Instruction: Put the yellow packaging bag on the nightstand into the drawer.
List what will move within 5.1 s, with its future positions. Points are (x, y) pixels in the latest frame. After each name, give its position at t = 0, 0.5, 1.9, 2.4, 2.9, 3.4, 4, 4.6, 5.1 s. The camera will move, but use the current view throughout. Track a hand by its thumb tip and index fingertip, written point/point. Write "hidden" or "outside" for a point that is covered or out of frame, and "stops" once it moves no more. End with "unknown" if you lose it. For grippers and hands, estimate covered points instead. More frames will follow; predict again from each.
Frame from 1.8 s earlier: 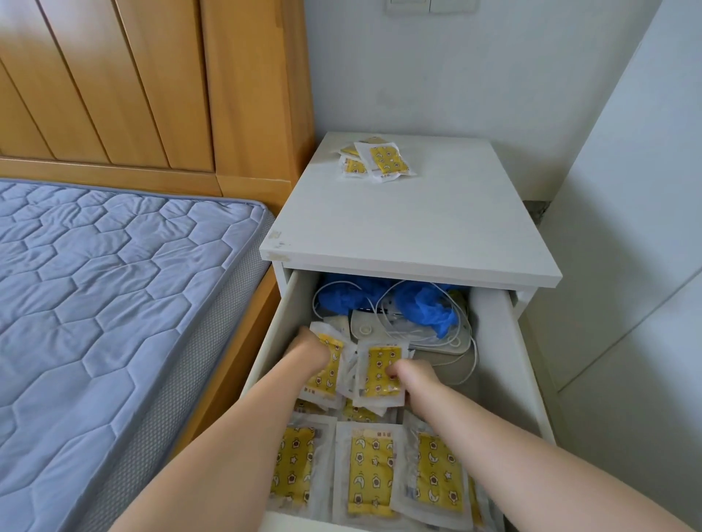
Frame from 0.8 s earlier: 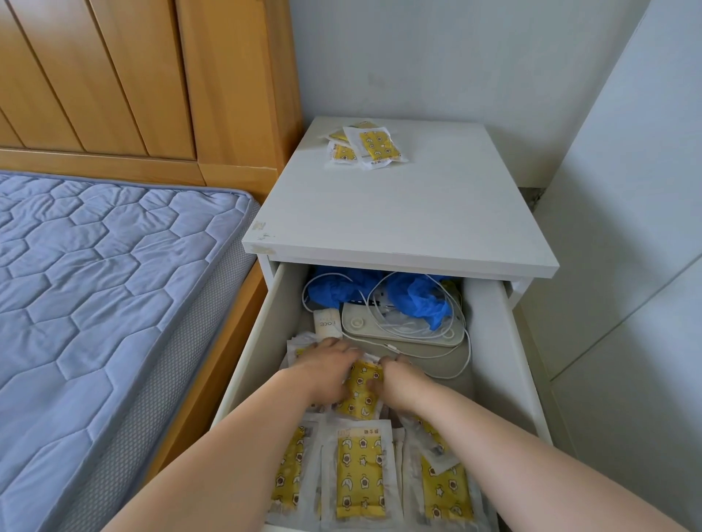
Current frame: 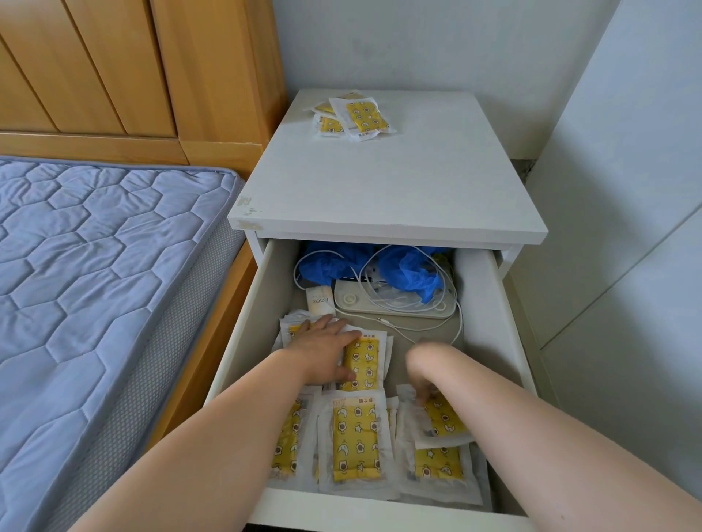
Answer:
yellow patterned packet: (441, 417) (445, 455) (423, 429) (430, 435) (359, 455) (365, 447) (366, 446) hidden hidden
left hand: (356, 373)/(361, 325) (367, 382)/(379, 328) (371, 396)/(389, 348) (350, 397)/(361, 390) (346, 413)/(353, 397) (346, 408)/(355, 386) (374, 261)/(384, 265) (347, 173)/(328, 157) (327, 159)/(312, 134)
right hand: (418, 399)/(425, 376) (408, 443)/(436, 411) (428, 453)/(410, 381) (430, 413)/(422, 398) (355, 433)/(370, 373) (363, 405)/(375, 386) (411, 257)/(410, 267) (381, 167)/(400, 140) (374, 128)/(381, 154)

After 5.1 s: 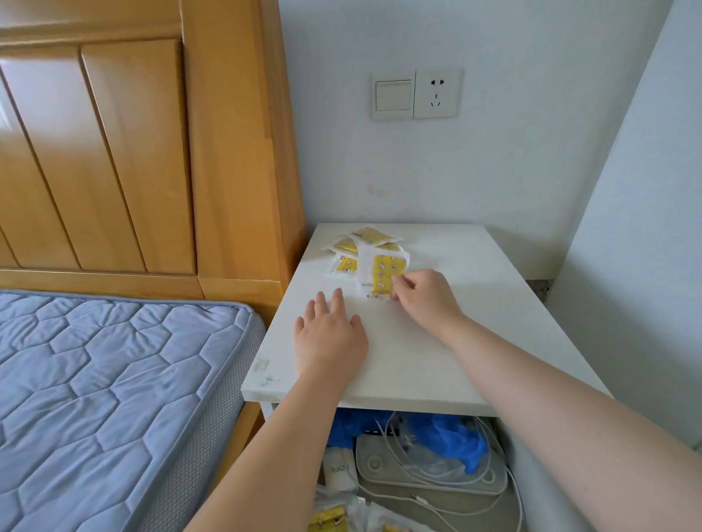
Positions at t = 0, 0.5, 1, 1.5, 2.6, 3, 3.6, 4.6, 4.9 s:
yellow patterned packet: (385, 273) (383, 312) (366, 311) (370, 311) (356, 305) (359, 304) (379, 302) (381, 307) (385, 320)
yellow patterned packet: (347, 264) (354, 266) (405, 297) stops
yellow patterned packet: hidden (385, 251) (424, 274) (428, 296) (463, 326) (463, 326) (463, 326) (506, 333) (503, 308)
yellow patterned packet: (347, 246) (347, 246) (347, 246) (347, 246) (377, 273) (379, 246) (434, 273) (474, 318) (496, 310)
left hand: (352, 311)/(335, 283) (362, 314)/(366, 289) (369, 309)/(349, 294) (359, 318)/(370, 290) (377, 313)/(359, 289) (362, 320)/(367, 291) (350, 326)/(376, 296) (364, 315)/(371, 302) (361, 316)/(358, 282)
right hand: (398, 276)/(405, 299) (373, 270)/(367, 255) (423, 287)/(425, 306) (437, 299)/(409, 284) (382, 262)/(397, 255) (389, 249)/(396, 250) (436, 274)/(452, 262) (471, 341)/(465, 304) (479, 300)/(488, 303)

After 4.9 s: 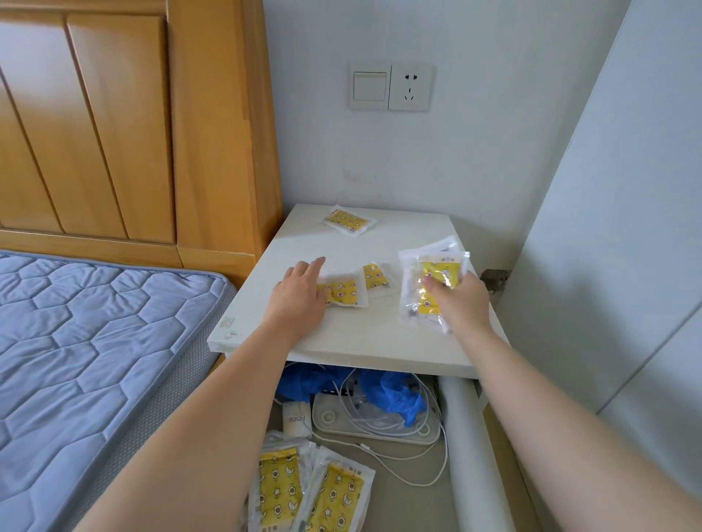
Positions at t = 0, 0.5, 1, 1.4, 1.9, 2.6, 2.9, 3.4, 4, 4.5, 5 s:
yellow patterned packet: (342, 292) (334, 304) (367, 284) (380, 304) (361, 391) (292, 434) (296, 432) (295, 487) (279, 511) (280, 500) (280, 500)
yellow patterned packet: (374, 276) (374, 276) (379, 281) (381, 306) (370, 383) hidden hidden hidden hidden hidden hidden
yellow patterned packet: (437, 283) (439, 278) (439, 278) (442, 272) (438, 355) (349, 479) (331, 492) (333, 495) (330, 491) (355, 488) (355, 488)
yellow patterned packet: (438, 287) (440, 286) (438, 285) (441, 280) (443, 363) (354, 472) (337, 485) (337, 488) (333, 484) (336, 489) (336, 489)
left hand: (320, 286)/(321, 257) (327, 282)/(317, 281) (348, 276)/(348, 278) (355, 292)/(350, 300) (334, 370)/(338, 372) (266, 423)/(279, 390) (268, 427)/(278, 390) (271, 472)/(292, 402) (277, 465)/(286, 444) (317, 379)/(324, 377) (313, 297)/(305, 281)
right hand: (423, 278)/(431, 281) (426, 274)/(436, 276) (427, 271)/(437, 274) (428, 272)/(439, 278) (427, 353)/(435, 355) (355, 469)/(350, 471) (336, 477)/(356, 505) (331, 491)/(368, 447) (327, 499)/(349, 465) (362, 413)/(365, 420) (362, 304)/(364, 299)

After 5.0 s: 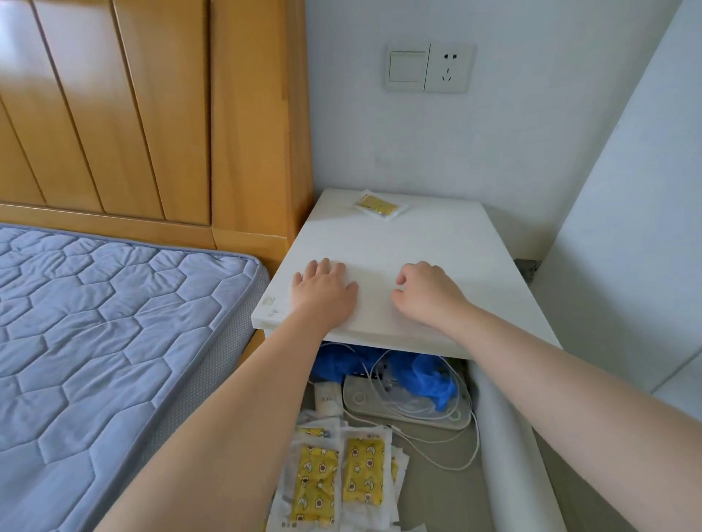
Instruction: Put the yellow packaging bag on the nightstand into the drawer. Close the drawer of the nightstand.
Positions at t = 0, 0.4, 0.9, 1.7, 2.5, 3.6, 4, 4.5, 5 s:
yellow patterned packet: (378, 205) (378, 205) (375, 217) (403, 271) (434, 448) (444, 498) outside stops
left hand: (350, 278)/(341, 264) (355, 267)/(342, 251) (353, 267)/(342, 256) (351, 265)/(351, 257) (397, 405)/(404, 399) (399, 439)/(405, 429) (397, 467)/(403, 447) outside outside/(322, 491)
right hand: (400, 287)/(401, 283) (378, 240)/(389, 223) (387, 224)/(387, 231) (411, 246)/(420, 253) (449, 421)/(443, 398) (455, 448)/(453, 444) (446, 472)/(438, 451) outside outside

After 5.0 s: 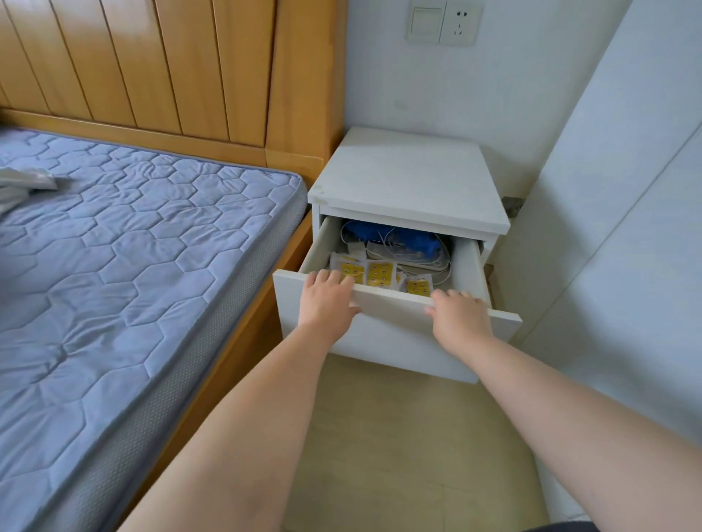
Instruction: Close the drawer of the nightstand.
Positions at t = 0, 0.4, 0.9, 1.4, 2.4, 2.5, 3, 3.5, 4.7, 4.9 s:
white nightstand drawer: (393, 302) (407, 283) (427, 275) (395, 255) (395, 255) (395, 255) (395, 255) (395, 255) (386, 301) (384, 303)
yellow patterned packet: hidden hidden hidden hidden hidden hidden (295, 348) (303, 347) (411, 270) (430, 280)
left hand: (363, 300)/(353, 278) (297, 297)/(292, 249) (293, 335)/(286, 311) (292, 360)/(280, 336) (293, 358)/(280, 338) (292, 359)/(281, 338) (290, 364)/(281, 343) (301, 349)/(300, 348) (374, 284)/(383, 277) (385, 296)/(403, 285)
right hand: (426, 302)/(431, 300) (361, 268)/(366, 257) (339, 304)/(313, 280) (315, 342)/(302, 328) unknown

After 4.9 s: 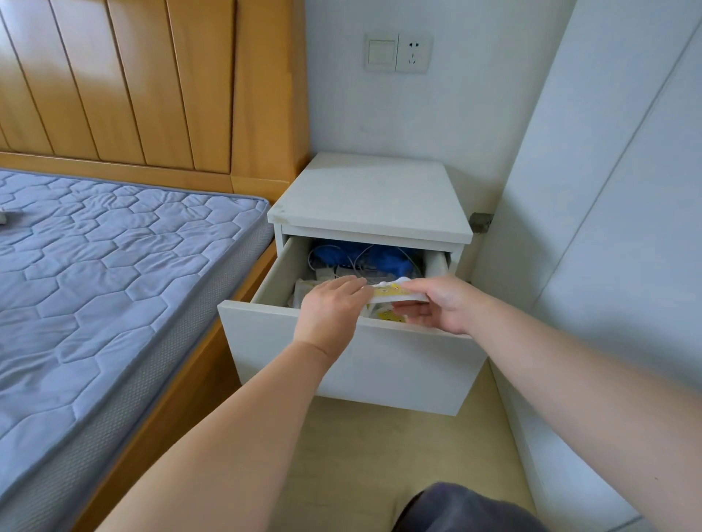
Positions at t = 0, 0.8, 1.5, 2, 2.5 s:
white nightstand drawer: (356, 324) (354, 324) (351, 323) (356, 319) (360, 285)
left hand: (347, 312)/(364, 298) (363, 290)/(357, 315) (380, 316)/(370, 329) (375, 316)/(370, 310) (381, 266)/(380, 219)
right hand: (399, 287)/(393, 292) (413, 268)/(402, 267) (402, 309)/(408, 324) (412, 323)/(419, 318) (410, 273)/(425, 220)

